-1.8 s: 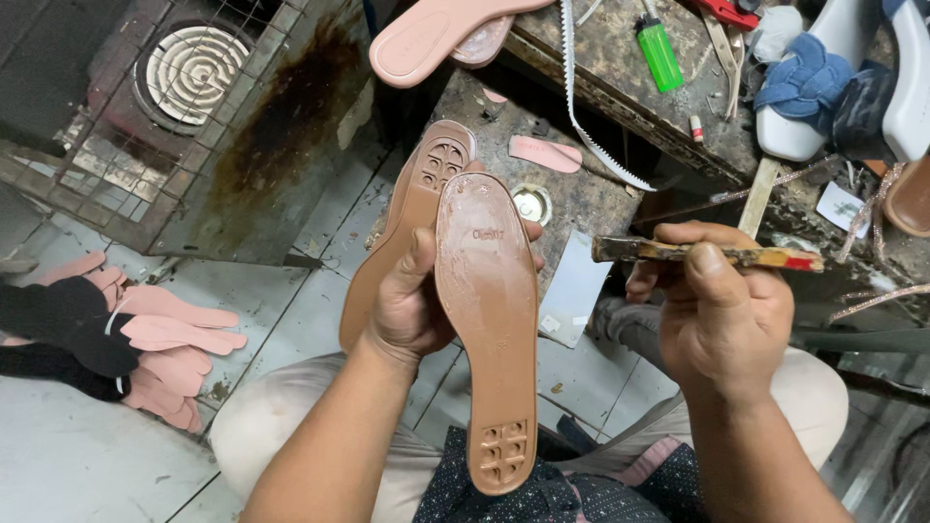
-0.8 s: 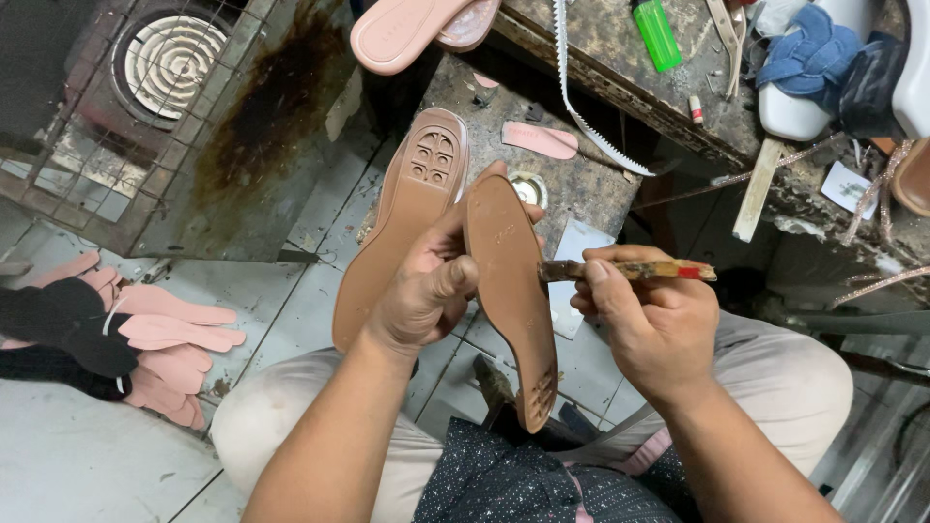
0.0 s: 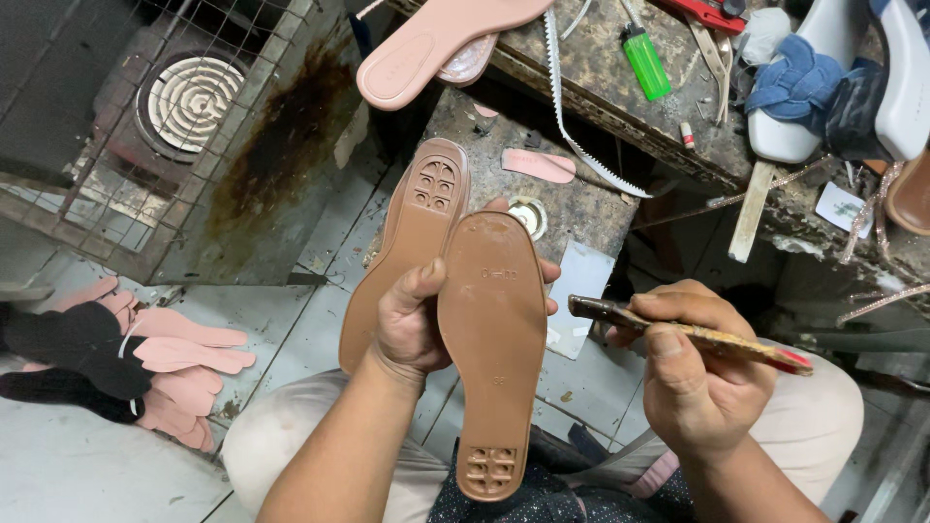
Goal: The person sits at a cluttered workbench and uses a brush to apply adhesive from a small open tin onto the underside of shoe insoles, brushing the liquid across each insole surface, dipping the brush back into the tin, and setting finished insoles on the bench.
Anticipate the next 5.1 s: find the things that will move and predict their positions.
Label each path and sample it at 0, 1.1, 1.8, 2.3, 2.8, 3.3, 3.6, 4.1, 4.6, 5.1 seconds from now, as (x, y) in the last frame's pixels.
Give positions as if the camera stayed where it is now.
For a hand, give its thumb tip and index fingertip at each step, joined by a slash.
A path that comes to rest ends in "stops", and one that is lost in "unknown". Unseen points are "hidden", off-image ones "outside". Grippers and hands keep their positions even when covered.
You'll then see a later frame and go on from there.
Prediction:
brown shoe sole: (494, 349) (456, 341) (455, 331) (417, 281) (444, 309) (543, 349) (560, 334) (572, 291) (572, 291) (521, 333)
glue brush with red-tipped handle: (689, 334) (632, 327) (605, 324) (560, 218) (567, 219) (567, 188) (553, 183) (552, 201) (567, 212) (648, 285)
left hand: (430, 265)/(508, 204) (437, 220)/(534, 242) (443, 214)/(523, 211) (325, 194)/(416, 175) (398, 203)/(478, 210) (598, 290)/(614, 283) (621, 263)/(631, 247) (582, 339)/(566, 324) (456, 391)/(427, 350) (442, 384)/(444, 356)
right hand: (664, 333)/(648, 308) (605, 327)/(610, 290) (593, 316)/(602, 290) (550, 225)/(556, 209) (554, 223)/(560, 207) (555, 201)/(558, 184) (541, 203)/(545, 184) (542, 215)/(547, 197) (554, 217)/(556, 201) (625, 279)/(626, 271)

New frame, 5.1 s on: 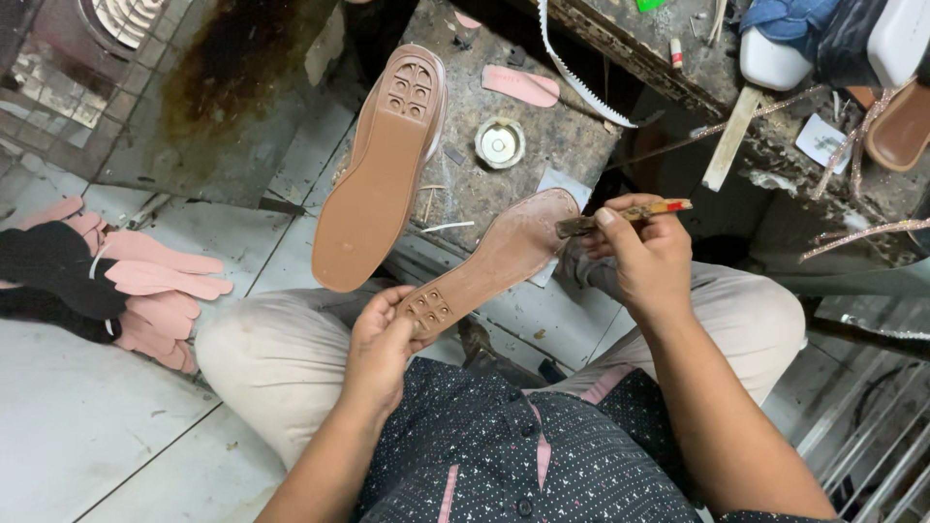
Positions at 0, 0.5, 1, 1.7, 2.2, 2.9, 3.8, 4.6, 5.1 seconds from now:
brown shoe sole: (494, 261) (499, 269) (500, 277) (516, 262) (514, 265) (507, 274) (651, 183) outside outside
glue brush with red-tipped handle: (622, 216) (597, 201) (557, 227) (496, 333) (601, 208) (623, 230) (547, 238) stops
left hand: (416, 313)/(420, 286) (418, 330)/(430, 304) (416, 328)/(445, 305) (407, 309)/(461, 295) (403, 309)/(452, 296) (429, 336)/(437, 301) (543, 317)/(552, 257) (513, 257)/(515, 233) (500, 259)/(498, 246)
right hand: (602, 213)/(604, 207) (570, 207)/(578, 203) (535, 238)/(544, 228) (487, 329)/(496, 313) (573, 211)/(581, 205) (590, 237)/(583, 235) (541, 340)/(537, 297) outside outside

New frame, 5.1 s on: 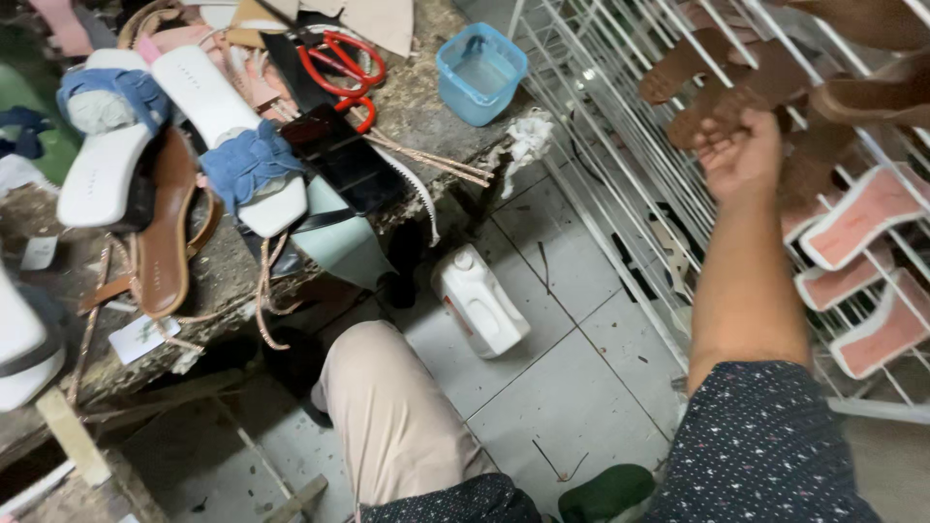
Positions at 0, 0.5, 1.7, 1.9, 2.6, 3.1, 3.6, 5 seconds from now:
white plastic jug: (481, 301) (481, 301) (481, 301) (458, 319) (463, 312) (432, 318) stops
left hand: (285, 498)/(281, 483) outside outside outside outside outside outside outside
right hand: (752, 82)/(730, 83) (537, 283)/(532, 284) (332, 374)/(339, 374) (430, 310)/(444, 283) (454, 322)/(486, 301) (257, 466)/(242, 438) outside/(182, 518) outside

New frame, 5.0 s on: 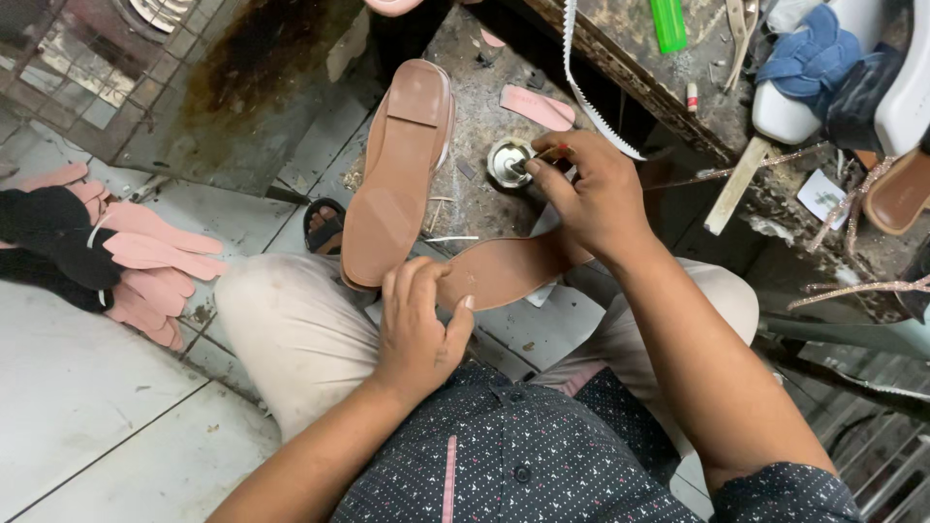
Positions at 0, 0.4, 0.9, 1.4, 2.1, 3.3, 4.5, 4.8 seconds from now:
glue brush with red-tipped handle: (543, 158) (549, 158) (625, 223) (568, 271) (610, 239) (600, 245) (593, 243) (634, 252)
left hand: (473, 305)/(451, 267) (458, 309)/(435, 302) (453, 291)/(465, 280) (450, 305)/(458, 293) (453, 310)/(465, 284) (448, 303)/(461, 279) (449, 305)/(460, 280) (436, 332)/(452, 291)
right hand: (534, 168)/(542, 146) (548, 163)/(559, 148) (629, 216)/(624, 208) (564, 283)/(569, 264) (602, 252)/(608, 244) (588, 258)/(593, 240) (580, 259)/(589, 249) (612, 263)/(625, 251)

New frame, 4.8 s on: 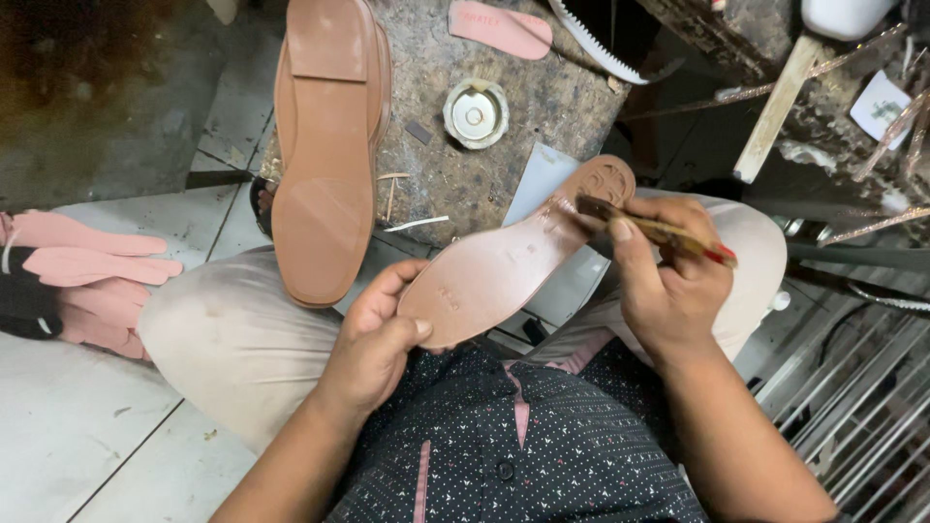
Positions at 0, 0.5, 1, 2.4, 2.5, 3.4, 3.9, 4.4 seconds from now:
glue brush with red-tipped handle: (654, 230) (547, 116) (506, 95) (612, 348) (623, 339) (622, 342) (596, 372) (645, 274)
brown shoe sole: (516, 257) (412, 324) (435, 336) (473, 310) (475, 307) (483, 295) stops
left hand: (422, 325)/(434, 273) (320, 413)/(343, 338) (367, 304)/(444, 291) (378, 313)/(486, 223) (380, 316)/(485, 225) (409, 318)/(490, 217) stops
right hand: (617, 223)/(632, 208) (532, 130)/(535, 111) (491, 108)/(498, 91) (577, 341)/(577, 319) (581, 335)/(587, 314) (574, 333)/(585, 316) (546, 361)/(556, 343) (582, 284)/(599, 250)

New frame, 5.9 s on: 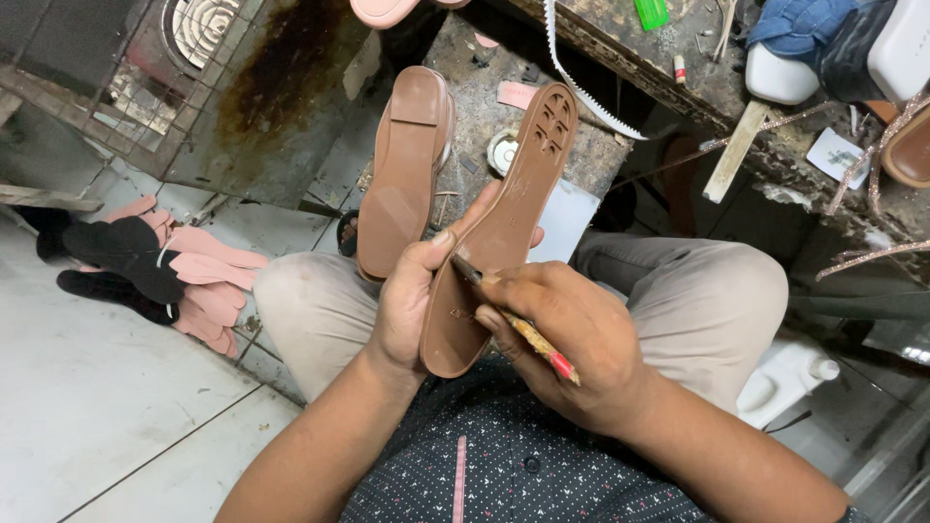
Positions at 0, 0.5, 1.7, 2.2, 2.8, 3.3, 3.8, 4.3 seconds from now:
glue brush with red-tipped handle: (516, 321) (504, 355) (547, 145) (562, 135) (574, 146) (613, 164) (565, 294) (561, 296)
brown shoe sole: (497, 235) (495, 244) (477, 275) (478, 275) (480, 276) (480, 276) hidden hidden
brown shoe sole: (403, 171) (403, 171) (403, 171) (403, 171) (382, 140) (406, 256) (454, 282) (460, 281)
left hand: (445, 235)/(500, 186) (449, 239)/(506, 198) (454, 348)/(420, 252) (451, 235)/(436, 188) (405, 214)/(370, 159) (331, 242)/(418, 202) (387, 254)/(479, 220) (407, 253)/(487, 220)
right hand: (482, 320)/(491, 282) (476, 353)/(481, 318) (534, 155)/(543, 139) (548, 143)/(553, 128) (556, 150)/(557, 141) (603, 170)/(591, 161) (537, 300)/(533, 270) (528, 294)/(530, 269)

